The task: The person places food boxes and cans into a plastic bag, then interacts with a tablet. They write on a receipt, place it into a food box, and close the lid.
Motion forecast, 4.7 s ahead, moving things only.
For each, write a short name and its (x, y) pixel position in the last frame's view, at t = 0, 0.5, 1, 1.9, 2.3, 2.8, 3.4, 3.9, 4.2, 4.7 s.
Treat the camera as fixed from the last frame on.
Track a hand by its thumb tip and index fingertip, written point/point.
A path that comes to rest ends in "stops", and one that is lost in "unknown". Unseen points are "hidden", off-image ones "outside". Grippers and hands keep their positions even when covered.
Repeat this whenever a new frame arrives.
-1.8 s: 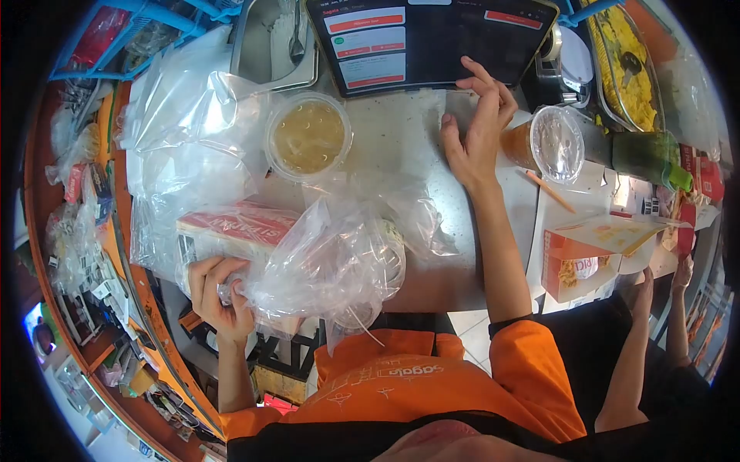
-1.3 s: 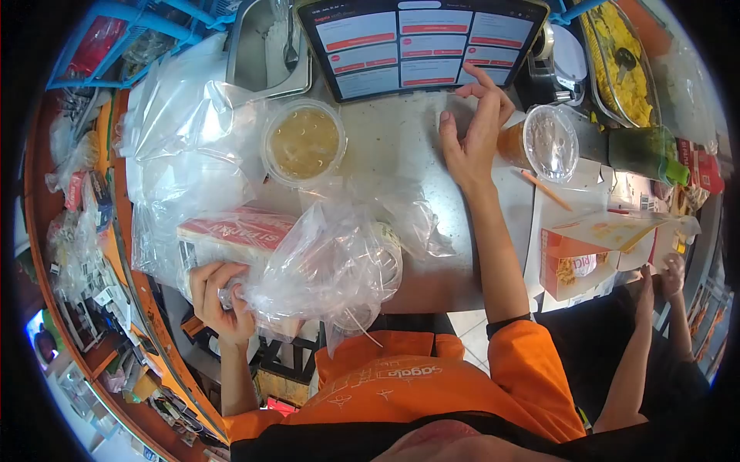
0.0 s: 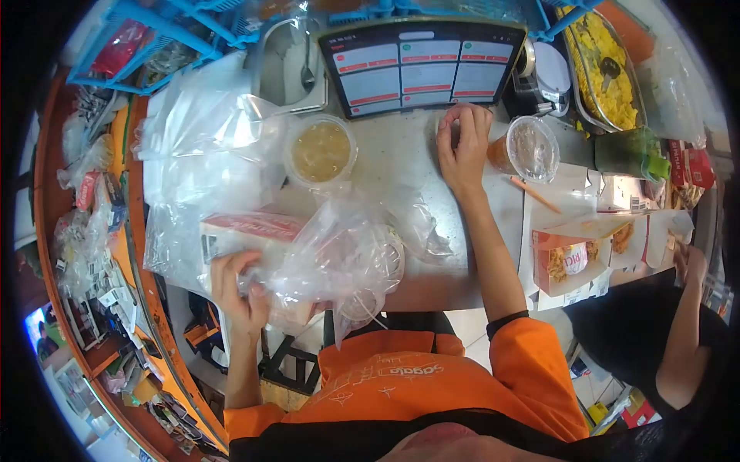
clear plastic bag with red food boxes and cans: (303, 260) (275, 294) (266, 292) (271, 281) (309, 277) (308, 278) (285, 263) (299, 265) (308, 272) (307, 271)
left hand: (260, 271)/(254, 255) (307, 320)/(280, 301) (235, 310)/(232, 312) (244, 295)/(239, 312) (246, 293)/(242, 307) (234, 295)/(229, 304) (242, 272)/(233, 287) (242, 277)/(236, 290) (232, 276)/(228, 292) (230, 277)/(228, 293)
right hand: (446, 123)/(450, 118) (340, 304)/(312, 273) (353, 307)/(329, 299) (354, 308)/(330, 295) (422, 151)/(428, 126) (433, 125)/(438, 118) (417, 118)/(429, 109) (432, 119)/(439, 114) (431, 123)/(439, 122) (427, 122)/(437, 117)

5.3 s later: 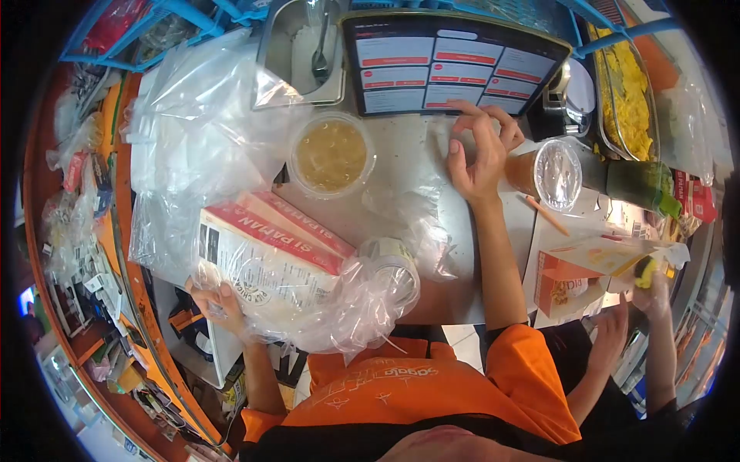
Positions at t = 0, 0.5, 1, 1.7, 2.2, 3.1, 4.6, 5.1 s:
clear plastic bag with red food boxes and cans: (303, 275) (283, 272) (268, 271) (302, 271) (300, 272) (236, 313) (71, 273) (66, 294)
left hand: (221, 278)/(216, 296) (237, 278)/(227, 294) (239, 280)/(227, 296) (227, 277)/(221, 295) (226, 277)/(220, 293) (194, 357)/(194, 330) (73, 280)/(68, 289) (62, 311)/(59, 305)
right hand: (450, 141)/(460, 121) (438, 136)/(457, 114) (431, 137)/(455, 119) (433, 144)/(445, 116) (429, 153)/(436, 131) (298, 334)/(274, 318) (69, 267)/(67, 259) (71, 280)/(66, 272)

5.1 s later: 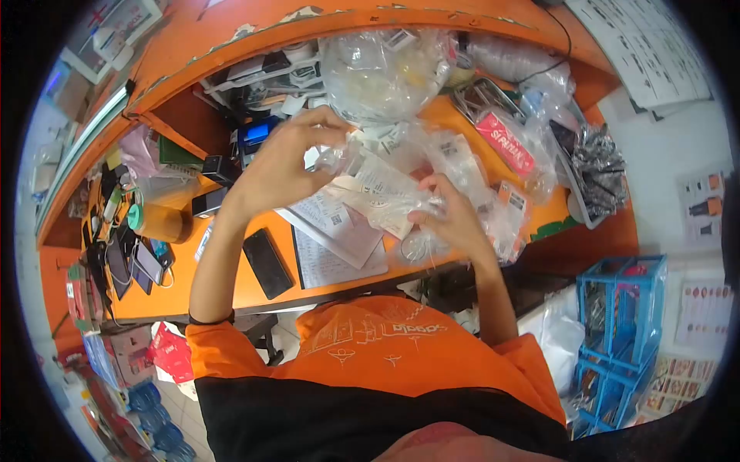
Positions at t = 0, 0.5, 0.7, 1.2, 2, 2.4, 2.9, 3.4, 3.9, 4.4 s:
clear plastic bag with red food boxes and cans: (387, 194) (404, 208) (396, 206) (392, 211) (385, 216) (393, 212) (403, 196) outside outside (128, 25)
left hand: (333, 162)/(343, 144) (412, 185)/(416, 168) (405, 151)/(408, 164) (387, 178)/(390, 168) (389, 155)/(393, 161) (371, 167)/(366, 162) (362, 177)/(357, 130) unknown
right hand: (417, 214)/(425, 189) (406, 173)/(403, 149) (409, 181)/(410, 161) (425, 169)/(408, 155) (394, 165)/(394, 159) (392, 161)/(389, 162) (385, 183)/(396, 153) unknown

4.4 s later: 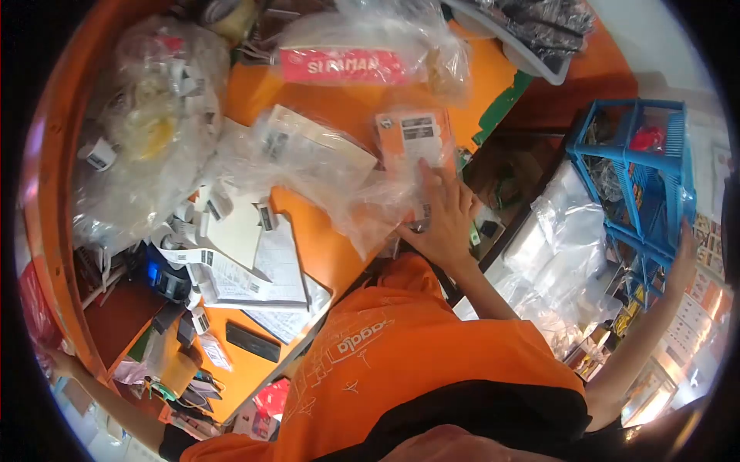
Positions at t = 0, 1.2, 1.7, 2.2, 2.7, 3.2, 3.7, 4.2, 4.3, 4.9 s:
bagged orange food box with receipt: (416, 156) (413, 162) (415, 169) (178, 360) hidden hidden hidden hidden hidden hidden
right hand: (389, 220)/(430, 162) (428, 196)/(440, 173) (426, 202)/(451, 174) (290, 389)/(329, 304) unknown

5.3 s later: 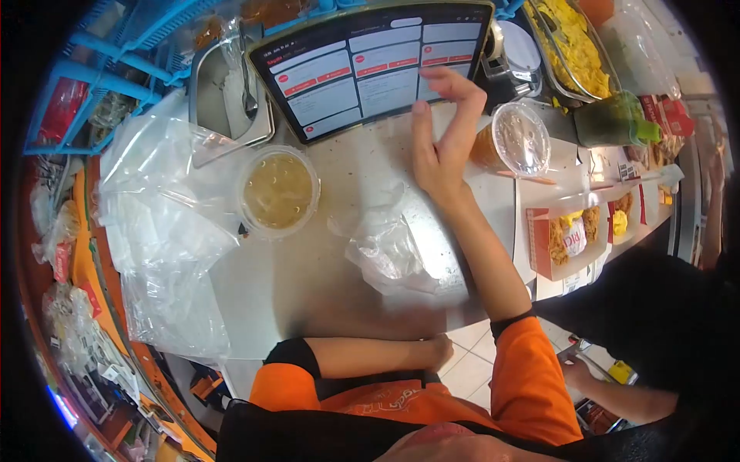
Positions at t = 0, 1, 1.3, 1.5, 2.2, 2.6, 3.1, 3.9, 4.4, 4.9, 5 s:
right hand: (413, 111)/(429, 79) (408, 133)/(413, 124) (394, 144)/(405, 131) (392, 145)/(406, 132) (388, 145)/(405, 115) (395, 140)/(407, 123) (396, 138)/(405, 132) (388, 142)/(401, 121) (392, 141)/(402, 120) (385, 216)/(389, 204) (396, 266)/(399, 249)

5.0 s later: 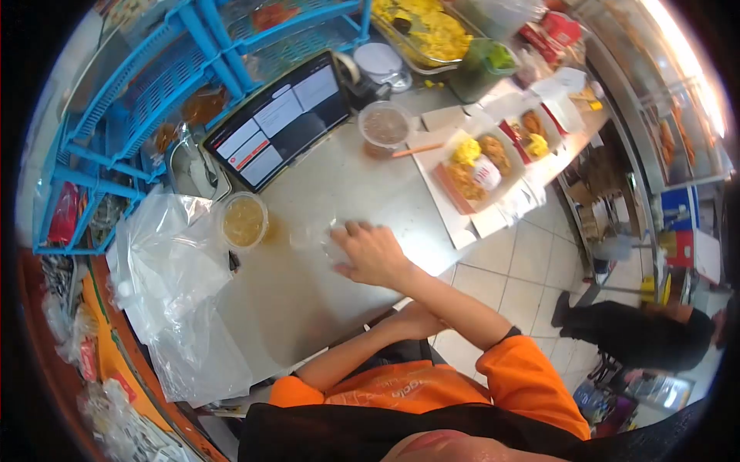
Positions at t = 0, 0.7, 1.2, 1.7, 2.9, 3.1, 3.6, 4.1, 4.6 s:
small crumpled clear plastic: (330, 240) (400, 57) (423, 123) stops
orange pen: (416, 150) (416, 150) (416, 150) hidden (483, 243) (444, 221) (372, 219) (381, 218) (385, 207)
white paper receipt: hidden hidden hidden hidden (385, 215) (348, 233) stops
left hand: (452, 321)/(448, 315) (403, 76)/(409, 37) (397, 286)/(410, 272) (356, 251)/(362, 234) (409, 250)/(390, 226) (363, 256)/(339, 230) (371, 256)/(336, 232) (370, 256)/(334, 231) (371, 254)/(332, 227)
right hand: (343, 251)/(340, 238) (423, 344)/(436, 338) (419, 324)/(427, 321) (399, 179)/(400, 168) (477, 242)/(466, 244) (422, 216)/(406, 225) (355, 230)/(349, 230) (360, 231)/(356, 230) (361, 224)/(362, 225)

